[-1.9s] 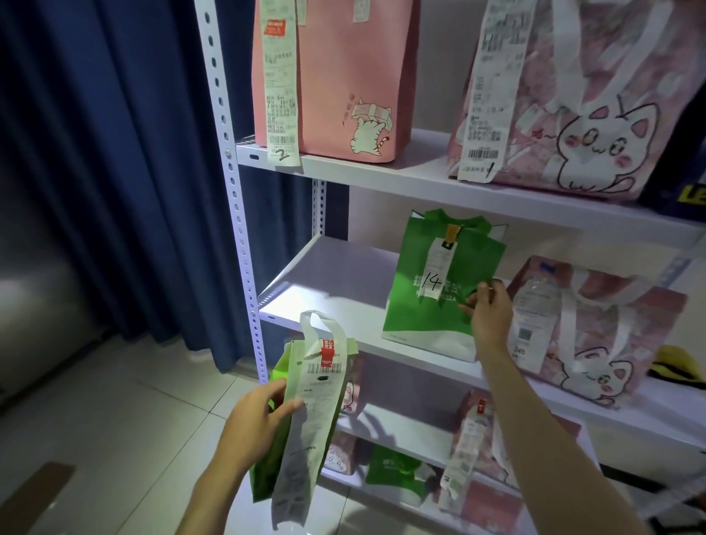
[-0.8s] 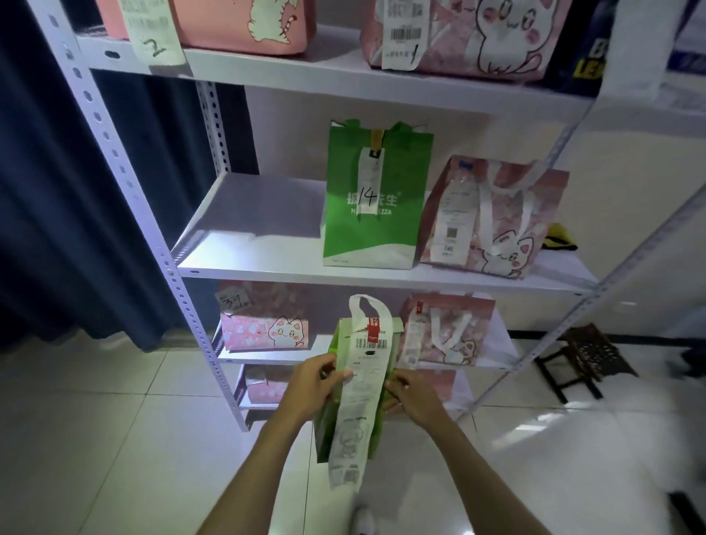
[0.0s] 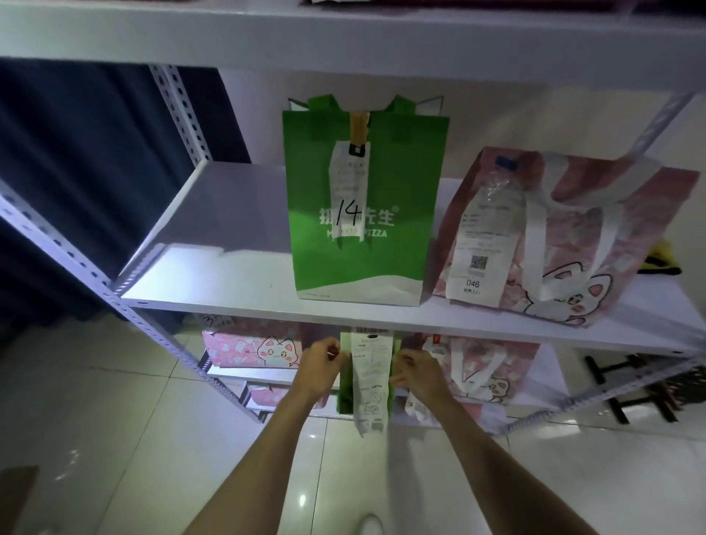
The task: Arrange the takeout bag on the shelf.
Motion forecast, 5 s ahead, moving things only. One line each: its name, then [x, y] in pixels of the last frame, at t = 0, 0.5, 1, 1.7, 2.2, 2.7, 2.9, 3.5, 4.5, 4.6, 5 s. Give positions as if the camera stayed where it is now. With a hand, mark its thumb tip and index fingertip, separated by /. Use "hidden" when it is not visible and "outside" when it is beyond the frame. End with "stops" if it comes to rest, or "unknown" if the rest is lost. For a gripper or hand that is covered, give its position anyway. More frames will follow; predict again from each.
light green bag with long receipt: [368, 373] [364, 362] [361, 360] [357, 354] stops
pink cat bag with 046 receipt: [557, 237] [557, 237] [557, 237] [557, 237] [557, 237] [557, 237] [557, 237] [550, 245] [578, 295] [586, 313] [568, 419]
left hand: [349, 353]/[347, 359] [344, 353]/[343, 356] [340, 352]/[337, 354] [318, 398]/[315, 396] [322, 455]/[317, 451] [408, 430]/[408, 431] [456, 382]/[461, 386] [487, 310]/[488, 294] [508, 301]/[494, 297] [508, 312]/[506, 320] [464, 393]/[470, 404]
right hand: [396, 363]/[395, 372] [390, 362]/[389, 374] [386, 356]/[382, 362] [384, 402]/[385, 399] [382, 463]/[387, 460] [477, 451]/[474, 444] [535, 418]/[526, 419] [613, 343]/[606, 324] [694, 325]/[672, 328] outside/[680, 347] outside/[698, 468]

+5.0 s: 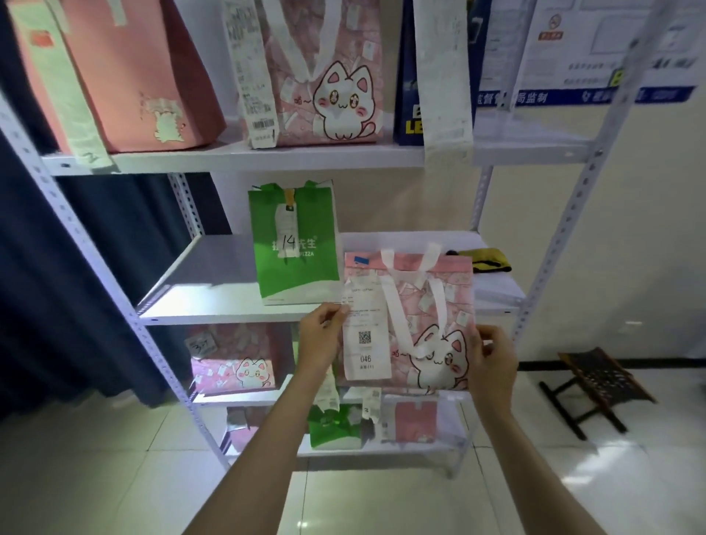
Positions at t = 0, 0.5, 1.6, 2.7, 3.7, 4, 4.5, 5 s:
pink cat bag with 046 receipt: [408, 323] [273, 434] [162, 406] [123, 421] [191, 457] [257, 412] [324, 393] [345, 373]
pink cat bag labeled 39: [234, 359] [234, 359] [240, 363] [243, 376] [352, 387] [403, 315] [420, 274] [404, 254]
left hand: [345, 307]/[348, 313] [209, 418]/[213, 429] [139, 409]/[136, 420] [92, 428]/[89, 441] [150, 430]/[154, 444] [220, 387]/[225, 400] [279, 369]/[284, 382] [302, 360]/[306, 370]
right hand: [474, 327]/[471, 334] [346, 431]/[345, 438] [258, 365]/[255, 370] [237, 361]/[235, 367] [390, 387]/[385, 379] [457, 316]/[451, 316] [484, 270]/[478, 269] [462, 243]/[458, 246]

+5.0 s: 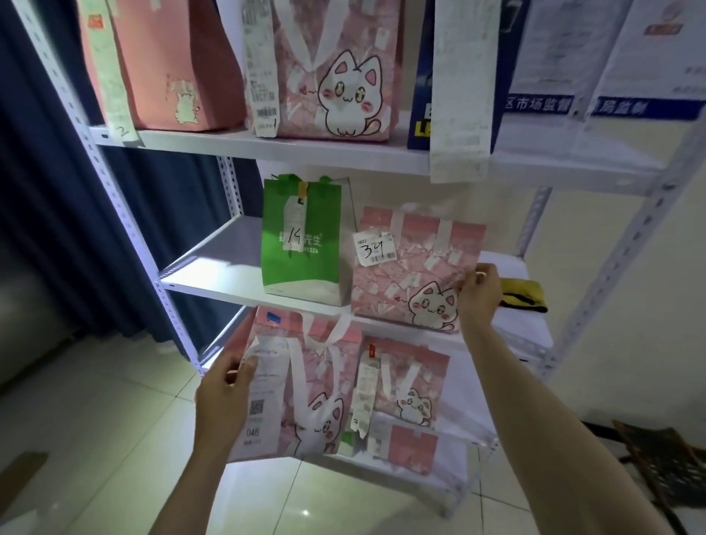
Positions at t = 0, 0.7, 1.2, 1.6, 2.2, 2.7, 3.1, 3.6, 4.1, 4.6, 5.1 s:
pink cat bag with 046 receipt: [296, 384] [286, 392] [274, 419] [212, 416] [220, 348] [241, 342] stops
pink cat bag labeled 39: [417, 270] [413, 253] stops
left hand: [252, 359]/[256, 370] [249, 365]/[252, 375] [223, 396]/[228, 407] [163, 394]/[163, 411] [183, 335]/[183, 340] [211, 329]/[212, 331] [215, 331]/[216, 331] [228, 377]/[233, 373] [296, 377]/[300, 356] [296, 377]/[293, 362] [348, 397]/[344, 389]
right hand: [475, 271]/[470, 274] [432, 351]/[431, 344] [335, 428]/[334, 431] [273, 425]/[271, 427] [257, 359]/[255, 363] [266, 359]/[266, 363] [269, 355]/[269, 357] [308, 406]/[309, 398] [316, 382]/[319, 371] [315, 394]/[327, 379] [408, 439]/[410, 428]

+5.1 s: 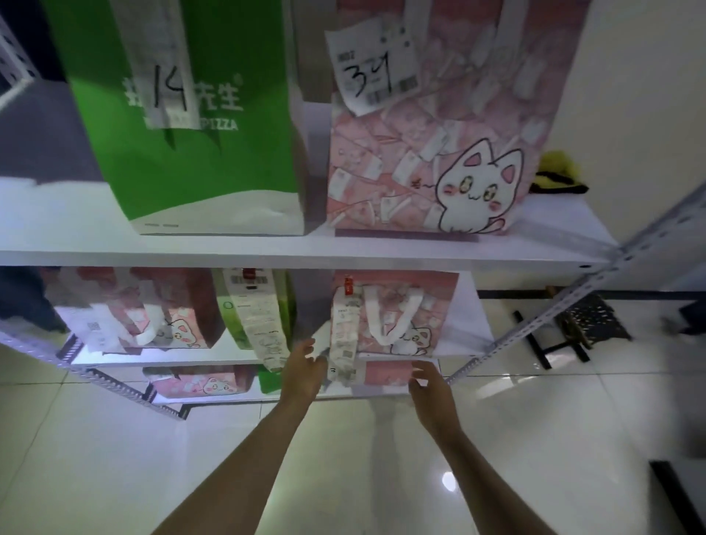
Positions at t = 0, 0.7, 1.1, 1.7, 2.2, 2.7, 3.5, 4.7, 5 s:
pink cat bag with long receipt marked 3: [392, 314] [391, 340] [382, 407] outside outside hidden outside outside outside
left hand: [327, 357]/[317, 345] [337, 346]/[332, 351] [315, 415]/[315, 415] outside unknown
right hand: [414, 385]/[412, 370] [449, 347]/[445, 357] [452, 415]/[448, 422] outside unknown

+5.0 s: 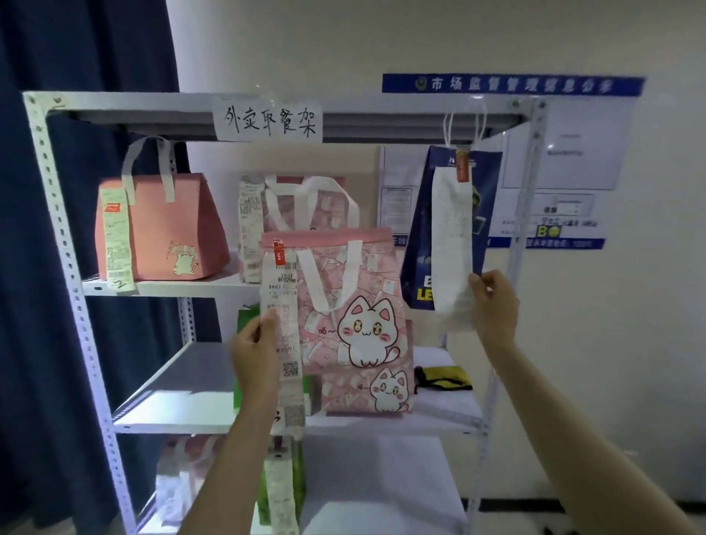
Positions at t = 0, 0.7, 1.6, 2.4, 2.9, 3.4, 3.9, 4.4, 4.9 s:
pink cat bag with long receipt marked 3: [334, 301] [417, 255] [405, 232] [393, 231] [399, 229] [439, 234] stops
dark blue paper bag with receipt: [452, 229] [548, 284] [547, 293] [523, 317] [464, 344] [335, 395] [179, 448] [157, 408] [172, 357]
left hand: [271, 313]/[285, 321] [370, 261]/[380, 274] [386, 230]/[386, 252] [414, 267]/[375, 244] [399, 299]/[377, 286] [308, 400]/[316, 411] [148, 478]/[155, 480] [128, 438]/[131, 448] [144, 381]/[149, 386]
right hand: [477, 277]/[475, 286] [585, 335]/[583, 343] [587, 336]/[586, 343] [560, 361]/[559, 365] [501, 386]/[499, 391] [369, 438]/[366, 444] [217, 485]/[214, 492] [185, 439]/[180, 449] [194, 380]/[191, 389]

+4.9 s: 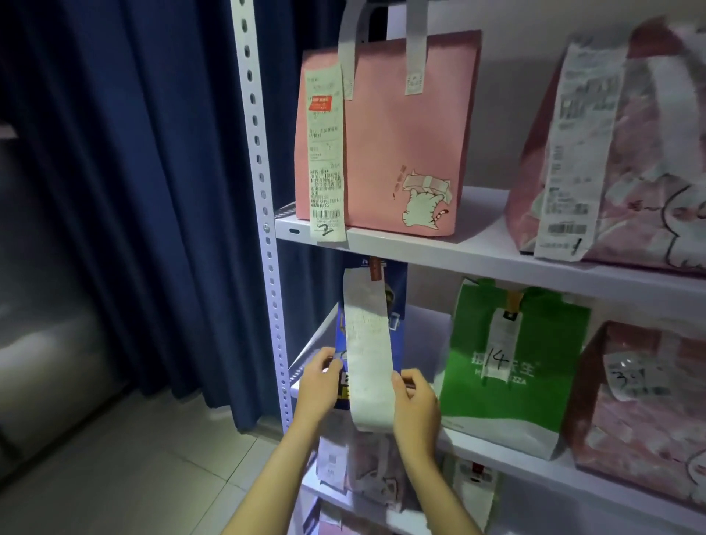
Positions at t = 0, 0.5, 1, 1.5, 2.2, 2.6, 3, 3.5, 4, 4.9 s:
plain pink bag marked 2: [384, 138] [384, 138] [384, 138] [384, 138] [384, 138] [384, 138] [384, 138] [386, 151] [392, 148] [583, 276]
left hand: [337, 362]/[343, 369] [331, 359]/[336, 363] [318, 375]/[319, 363] [324, 411]/[322, 395] [388, 434]/[392, 438] [380, 312]/[387, 308] [317, 201]/[318, 182] [311, 173]/[301, 160] [299, 168]/[307, 178] [363, 311]/[367, 320]
right hand: [397, 375]/[394, 386] [380, 378]/[379, 391] [378, 388]/[386, 385] [367, 420]/[362, 423] [491, 495]/[476, 493] [523, 394]/[509, 394] [465, 241]/[462, 216] [452, 191]/[448, 187] [457, 199]/[449, 217] outside

